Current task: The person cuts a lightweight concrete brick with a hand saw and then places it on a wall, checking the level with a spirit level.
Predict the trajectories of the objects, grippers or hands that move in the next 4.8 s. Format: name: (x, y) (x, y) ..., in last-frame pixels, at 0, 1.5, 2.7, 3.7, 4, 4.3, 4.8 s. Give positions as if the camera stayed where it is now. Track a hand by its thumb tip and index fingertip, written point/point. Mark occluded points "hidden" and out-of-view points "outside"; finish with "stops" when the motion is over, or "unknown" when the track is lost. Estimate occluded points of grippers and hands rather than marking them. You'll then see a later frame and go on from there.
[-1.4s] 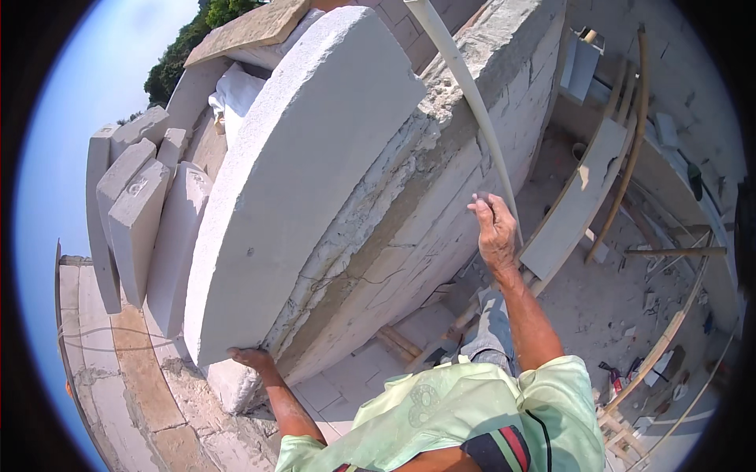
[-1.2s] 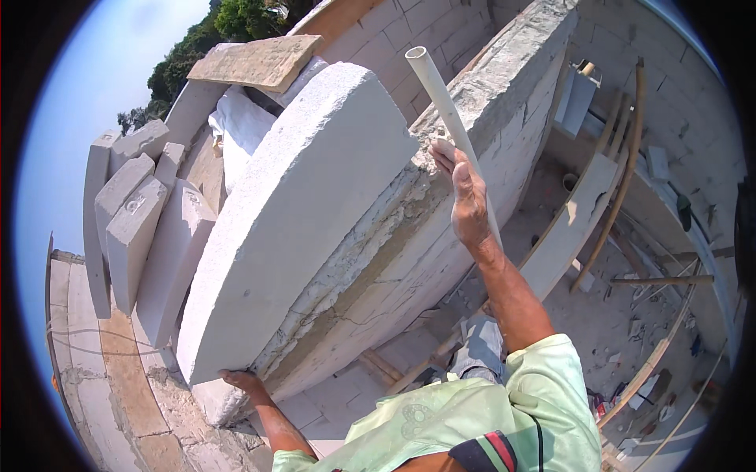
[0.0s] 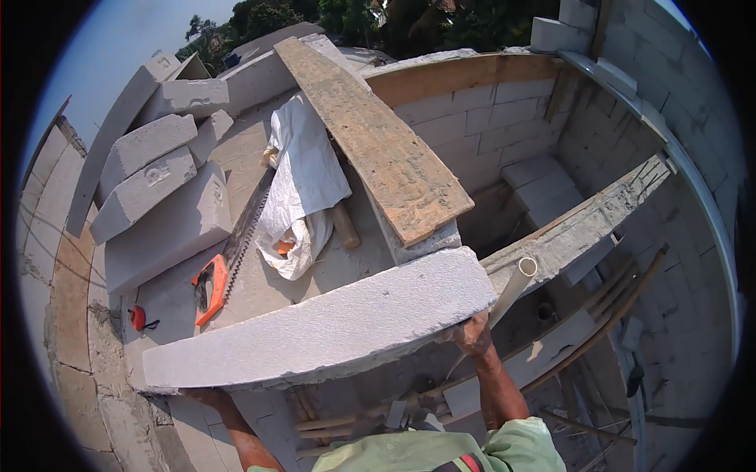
long white lightweight concrete brick: (331, 328) (315, 303) (312, 287) (314, 301) (309, 315) (308, 321) (299, 319)
orange spirit level: (283, 248) (283, 248) (283, 248) (283, 248) (283, 248) (283, 248) (299, 235)
left hand: (182, 387)/(181, 372) (190, 378)/(197, 366) (196, 374)/(198, 358) (211, 382)/(201, 356) (222, 382)/(209, 361) (230, 384)/(205, 360) (233, 387)/(210, 359)
right hand: (441, 333)/(453, 275) (463, 299)/(462, 282) (472, 289)/(464, 270) (470, 301)/(473, 284) (486, 336)/(497, 302) (313, 256)/(322, 226) (314, 245)/(306, 245)

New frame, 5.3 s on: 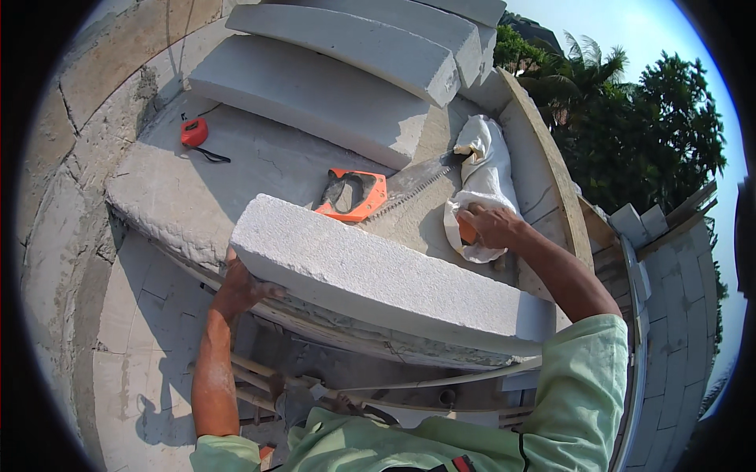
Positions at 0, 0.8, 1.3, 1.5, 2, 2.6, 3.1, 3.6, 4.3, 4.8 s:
long white lightweight concrete brick: (390, 281) (396, 278) (403, 277) (407, 277) (409, 272) (433, 312) stops
orange spirit level: (468, 227) (470, 208) (555, 116) (584, 135) (649, 143) (475, 241) (537, 299) (516, 318) (491, 306) (491, 310)
white woven sack: (484, 183) (475, 177) (484, 167) (482, 178) (504, 195) stops
left hand: (283, 299)/(267, 249) (284, 301)/(269, 246) (285, 295)/(270, 242) (283, 292)/(274, 246) (273, 278)/(265, 238) (234, 310)/(201, 200) (187, 224)/(210, 185) (196, 215)/(231, 173) (221, 202)/(227, 164) (219, 208)/(213, 152)
right hand: (480, 243)/(462, 211) (474, 222)/(461, 196) (615, 65)/(622, 71) unknown

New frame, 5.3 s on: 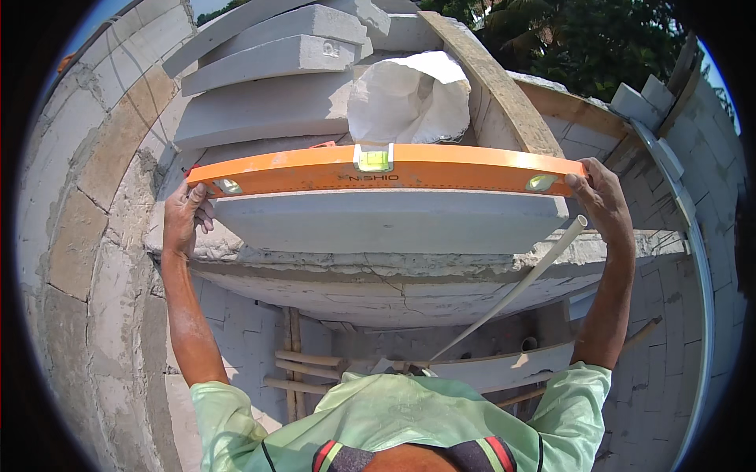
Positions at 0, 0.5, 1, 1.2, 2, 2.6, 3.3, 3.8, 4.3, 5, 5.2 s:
long white lightweight concrete brick: (384, 221) (384, 221) (384, 221) (384, 221) (384, 221) (393, 216) (375, 207) (355, 200) (344, 203) (363, 213) (366, 218)
orange spirit level: (378, 169) (380, 179) (381, 180) (382, 180) (371, 176) (406, 16) (322, 104) (330, 119) (345, 132) stops
left hand: (201, 183)/(207, 178) (231, 204)/(218, 188) (219, 204)/(223, 185) (217, 205)/(224, 186) (214, 202)/(225, 189) (212, 201)/(224, 180) (224, 199)/(231, 187) (228, 199)/(235, 186) (224, 200)/(235, 185) (224, 207)/(238, 187) (221, 208)/(235, 189)
right hand: (566, 175)/(574, 178) (559, 189)/(563, 167) (562, 201)/(567, 196) (561, 204)/(567, 200) (466, 205)/(476, 145) (508, 86)/(529, 54) (380, 107)/(394, 82) (376, 116)/(386, 100) (390, 130)/(397, 117) (418, 149)/(425, 129) (511, 151)/(530, 127)

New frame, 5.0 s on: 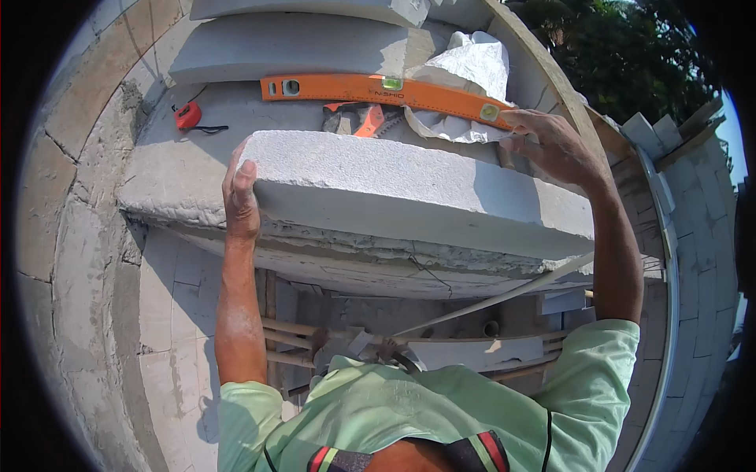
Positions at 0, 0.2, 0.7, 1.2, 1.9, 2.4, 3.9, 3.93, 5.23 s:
long white lightweight concrete brick: (419, 195) (419, 202) (439, 193) (464, 191) (490, 207) (494, 207) (475, 201) (449, 192) (453, 190)
white PVC pipe: (508, 296) (508, 296) (508, 296) (508, 296) (508, 296) (508, 296) (508, 296) (508, 296) (559, 292)
left hand: (245, 163)/(259, 137) (238, 163)/(252, 139) (234, 154)/(250, 124) (197, 151)/(224, 130) (215, 184)/(231, 154) (206, 183)/(227, 157) (229, 178)/(240, 152) (228, 178)/(239, 153) (234, 172)/(239, 152)
right hand: (505, 144)/(507, 122) (601, 182)/(613, 162) (566, 267)/(576, 270) (554, 256)/(568, 235) (545, 258)/(550, 224) (536, 261)/(548, 220) (542, 259)/(553, 231) (543, 263)/(553, 240) (590, 283)/(593, 276)

